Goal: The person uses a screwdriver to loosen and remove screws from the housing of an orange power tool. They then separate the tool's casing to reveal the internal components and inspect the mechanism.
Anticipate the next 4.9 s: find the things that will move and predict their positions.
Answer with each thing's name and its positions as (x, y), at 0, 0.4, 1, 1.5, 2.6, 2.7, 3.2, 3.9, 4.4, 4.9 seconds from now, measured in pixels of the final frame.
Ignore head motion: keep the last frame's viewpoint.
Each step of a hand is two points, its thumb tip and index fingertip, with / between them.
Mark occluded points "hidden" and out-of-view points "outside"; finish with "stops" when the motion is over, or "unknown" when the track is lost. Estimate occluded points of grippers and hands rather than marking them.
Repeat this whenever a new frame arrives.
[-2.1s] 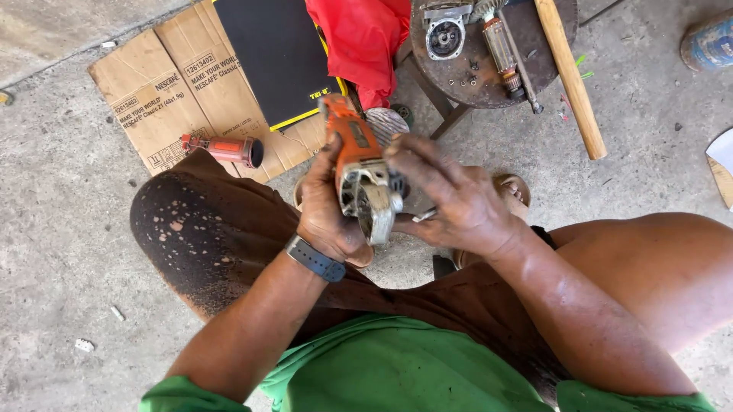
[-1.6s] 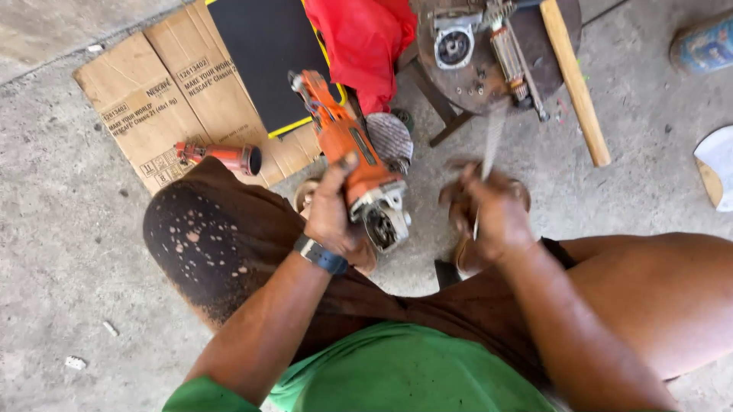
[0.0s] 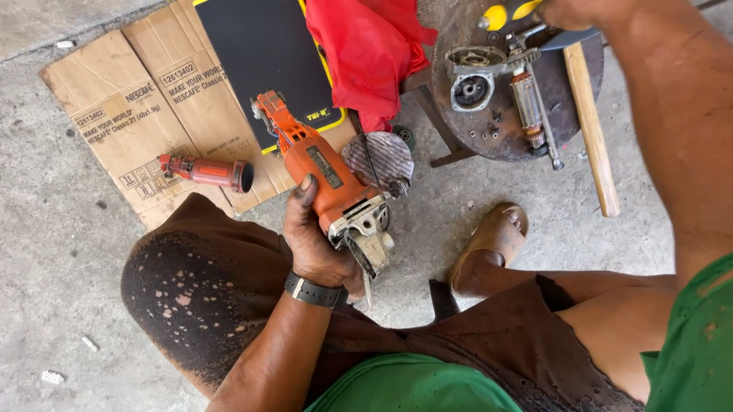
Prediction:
orange angle grinder: (325, 183) (328, 179) (340, 196) (346, 208) (305, 187) (309, 187) (323, 191) (336, 196) (302, 185) (335, 195)
yellow and black screwdriver: hidden hidden (427, 315) (484, 354) (382, 307) (380, 307) (384, 294) (389, 293) (395, 304) (392, 291)
thin metal rod: (366, 286) (370, 272) (381, 290) hidden (334, 156) (338, 159) (347, 167) (356, 168) hidden hidden
left hand: (310, 181)/(339, 166) (303, 174)/(327, 148) (313, 193)/(339, 167) (323, 203)/(358, 183) (273, 184)/(318, 161) (278, 188)/(315, 159) (295, 192)/(328, 170) (312, 200)/(336, 174) (272, 190)/(313, 162) (314, 200)/(335, 172)

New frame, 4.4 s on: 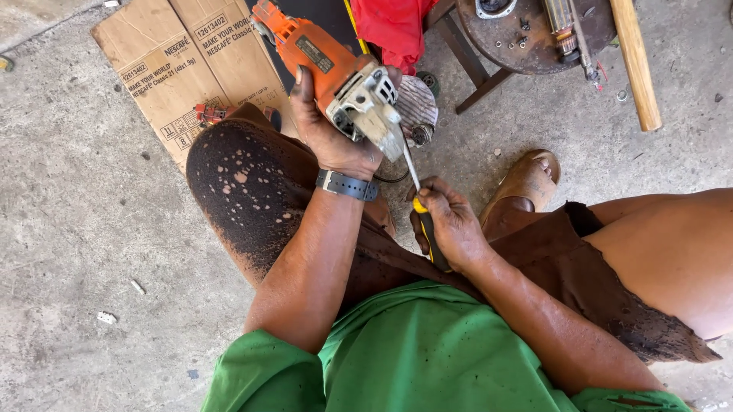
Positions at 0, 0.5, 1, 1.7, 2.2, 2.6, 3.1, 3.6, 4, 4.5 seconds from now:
orange angle grinder: (332, 73) (364, 91) (344, 87) (353, 96) (353, 99) (352, 99) (348, 107) (336, 133) (325, 141) (335, 134)
yellow and black screwdriver: (424, 213) (421, 203) (471, 187) (459, 228) (458, 231) (459, 231) (475, 240) (461, 265) (453, 268) (471, 242)
left hand: (304, 75)/(343, 51) (343, 92)/(363, 70) (319, 83)/(356, 66) (345, 82)/(364, 75) (350, 92)/(368, 79) (355, 91)/(367, 74) (349, 112)/(366, 86) (348, 147)/(363, 123) (337, 153)/(347, 119) (351, 141)/(351, 122)
right hand: (421, 191)/(414, 202) (426, 168)/(415, 186) (464, 190)/(459, 170) (465, 236)/(448, 202) (465, 237)/(449, 203) (468, 234)/(448, 205) (510, 273)/(463, 205) (489, 285)/(468, 243) (478, 297)/(466, 250) (490, 260)/(481, 292)

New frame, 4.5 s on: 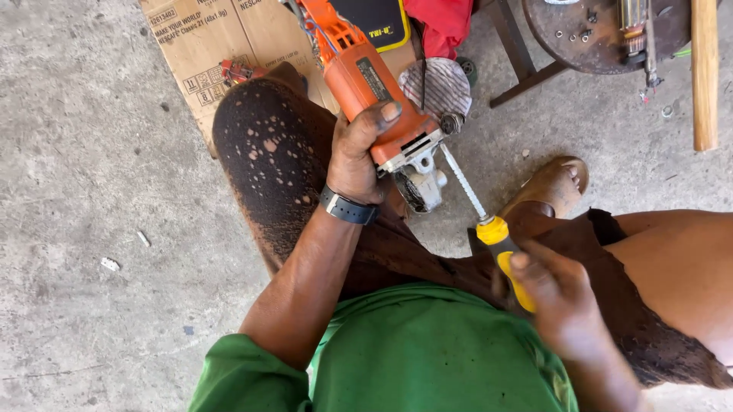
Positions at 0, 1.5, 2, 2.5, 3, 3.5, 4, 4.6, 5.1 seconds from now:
orange angle grinder: (373, 101) (342, 87) (343, 83) (340, 77) (339, 77) (351, 17) outside outside outside
yellow and black screwdriver: (495, 235) (485, 207) (503, 183) (504, 177) (497, 180) (527, 132) (542, 77) (523, 101) (522, 99)
left hand: (391, 110)/(390, 91) (358, 92)/(359, 80) (357, 91)/(354, 80) (356, 88)/(350, 77) (357, 87)/(354, 77) (375, 20)/(371, 14) outside outside outside
right hand: (513, 255)/(497, 287) (508, 229)/(489, 221) (503, 219)/(522, 180) (505, 212)/(535, 178) (493, 215)/(520, 186) (529, 160)/(539, 136) (531, 107)/(572, 89) (544, 106)/(534, 132) (539, 113)/(537, 126)

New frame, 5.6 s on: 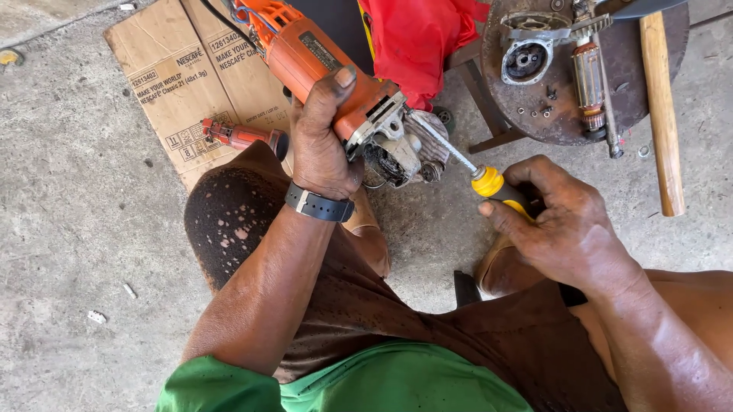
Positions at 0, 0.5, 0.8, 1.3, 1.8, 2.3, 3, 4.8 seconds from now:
orange angle grinder: (328, 76) (329, 78) (330, 78) (374, 88) (368, 86) (367, 85) (367, 87) (354, 79)
yellow and black screwdriver: (489, 183) (489, 181) (509, 182) (489, 115) (484, 112) (482, 115) (486, 115) hidden
left hand: (344, 79)/(339, 68) (345, 77)/(340, 71) (344, 76)/(344, 68) (393, 92)/(377, 69) (389, 92)/(373, 64) (405, 78)/(369, 58) (406, 83)/(369, 59) (383, 61)/(383, 60)
right hand: (485, 209)/(506, 192) (481, 201)/(512, 178) (487, 195)/(507, 179) (450, 129)/(457, 146) (445, 128)/(450, 139) (443, 133)/(449, 141) (444, 134)/(450, 138) outside

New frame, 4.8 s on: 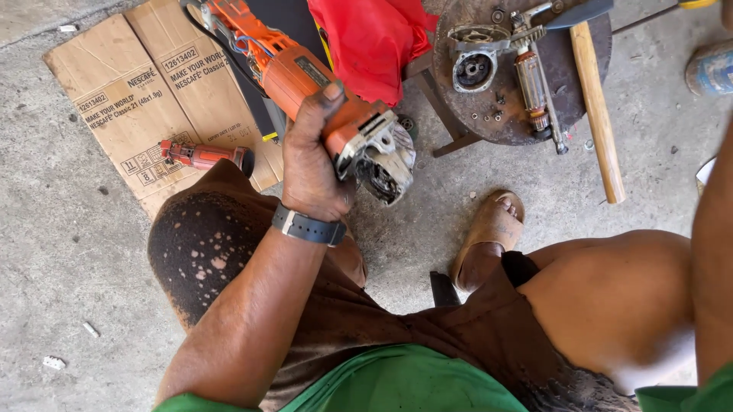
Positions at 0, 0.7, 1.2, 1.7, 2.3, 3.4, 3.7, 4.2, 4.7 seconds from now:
orange angle grinder: (315, 96) (300, 97) (301, 92) (299, 91) (308, 92) (296, 109) (278, 114) (294, 108) (276, 107)
yellow and black screwdriver: hidden (451, 218) (437, 225) (433, 224) (434, 229) (424, 249) (413, 250) (433, 229) (422, 228)
left hand: (342, 79)/(343, 77) (308, 87)/(319, 78) (317, 89)/(312, 79) (315, 88)/(321, 82) (328, 92)/(326, 79) (314, 112)/(308, 97) (296, 115)/(296, 104) (311, 106)/(301, 93) (290, 103)/(289, 100)
right hand: outside/(692, 19) (469, 253)/(469, 218) (460, 259)/(458, 227) (457, 259)/(452, 228) (459, 256)/(446, 226) (446, 284)/(445, 241) (434, 278)/(431, 241) (475, 241)/(440, 228) (471, 266)/(443, 214)

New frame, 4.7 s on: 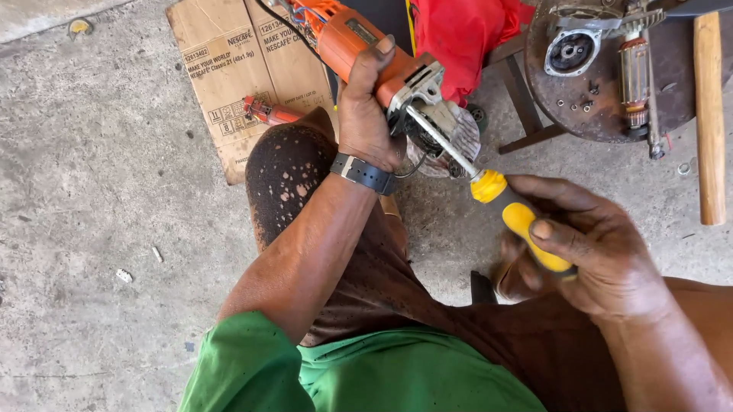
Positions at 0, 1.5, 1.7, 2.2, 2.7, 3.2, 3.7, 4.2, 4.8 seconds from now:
orange angle grinder: (369, 55) (371, 54) (370, 54) (370, 52) (374, 52) (367, 53) (364, 54) (359, 52) (354, 53)
yellow and black screwdriver: (491, 189) (501, 188) (499, 188) (493, 195) (497, 192) (503, 179) (506, 174) (506, 172) (508, 166)
left hand: (385, 48)/(380, 52) (390, 43)/(386, 49) (390, 45)/(392, 51) (391, 48)/(387, 43) (394, 46)/(381, 47) (394, 46)/(379, 50) (388, 46)/(379, 49) (384, 43)/(372, 42) (379, 41)/(366, 47)
right hand: (539, 231)/(516, 180) (523, 218)/(525, 195) (522, 218)/(525, 195) (531, 215)/(515, 227) (514, 228)/(518, 192) (507, 211)/(529, 173) (515, 199)/(531, 168) (506, 206)/(541, 177) (520, 187)/(547, 171)

